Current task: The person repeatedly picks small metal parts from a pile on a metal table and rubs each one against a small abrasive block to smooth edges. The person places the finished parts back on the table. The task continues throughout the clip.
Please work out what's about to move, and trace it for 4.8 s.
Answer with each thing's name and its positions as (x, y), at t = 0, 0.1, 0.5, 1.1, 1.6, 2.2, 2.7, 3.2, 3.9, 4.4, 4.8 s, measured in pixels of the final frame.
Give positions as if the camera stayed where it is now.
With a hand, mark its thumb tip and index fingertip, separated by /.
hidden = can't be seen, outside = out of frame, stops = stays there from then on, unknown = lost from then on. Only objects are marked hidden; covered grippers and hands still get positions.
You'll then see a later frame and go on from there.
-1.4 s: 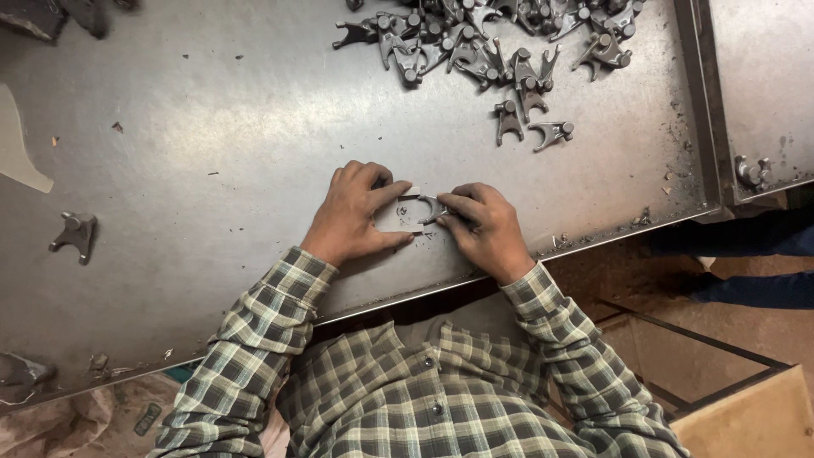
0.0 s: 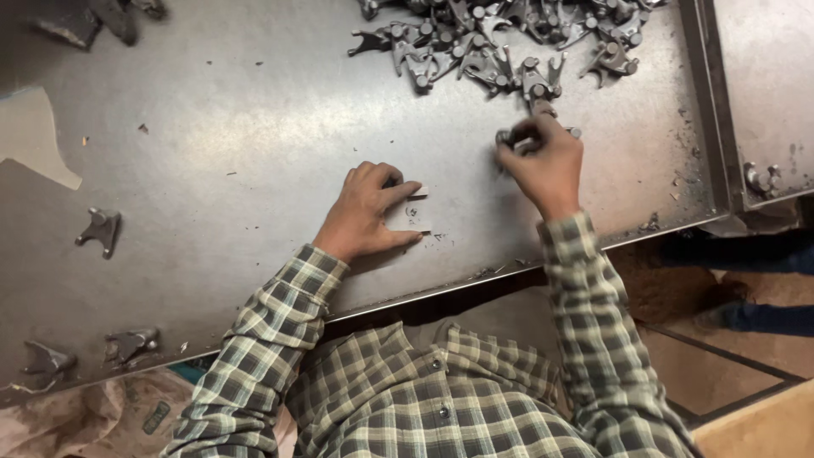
small metal shift fork: (515, 140) (500, 173) (458, 206) (660, 158) hidden hidden hidden hidden hidden hidden hidden
small metal shift fork: (571, 134) (571, 134) (571, 134) (571, 134) (502, 187) (525, 215) hidden hidden hidden hidden hidden
small metal shift fork: (542, 107) (542, 107) (542, 107) (542, 107) (542, 107) (542, 107) (534, 110) (479, 193) (455, 211) hidden hidden
small metal shift fork: (555, 79) (555, 79) (555, 79) (555, 79) (555, 79) (555, 79) (551, 73) (535, 152) (535, 152) (534, 154) (454, 205)
right hand: (498, 147)/(513, 132) (491, 177)/(506, 155) (465, 215)/(468, 194) (592, 185)/(638, 147) (503, 190)/(510, 169) (543, 200)/(543, 181) (549, 117)/(529, 88) (483, 202)/(488, 178) (466, 217)/(465, 199) (539, 166)/(544, 135) (462, 213)/(461, 193)

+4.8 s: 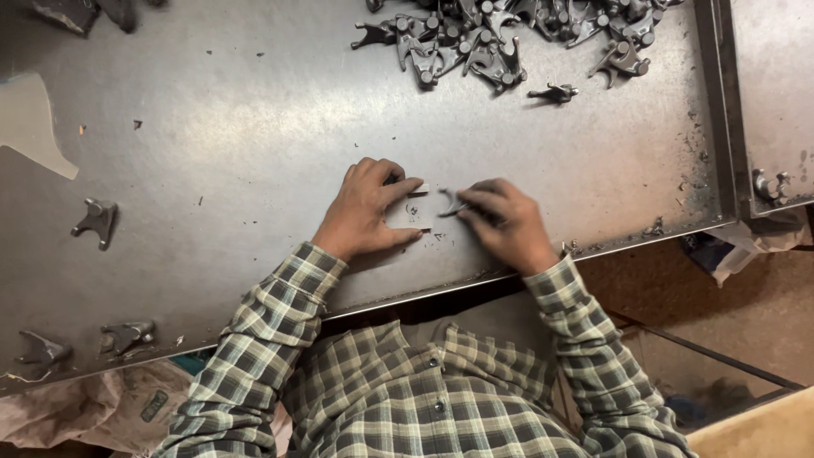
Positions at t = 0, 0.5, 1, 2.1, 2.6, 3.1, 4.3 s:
small metal shift fork: (555, 94) (555, 94) (570, 93) (447, 194) hidden hidden hidden
small metal shift fork: (621, 61) (621, 61) (621, 61) (621, 61) (621, 61) (606, 66) (506, 195)
bunch of metal shift forks: hidden hidden hidden (627, 26) (627, 26) (613, 23) (533, 115)
right hand: (464, 212)/(464, 191) (486, 215)/(484, 197) (545, 110)/(557, 86) (440, 217)/(436, 202) (707, 104)/(777, 75) outside (508, 188)/(515, 168)

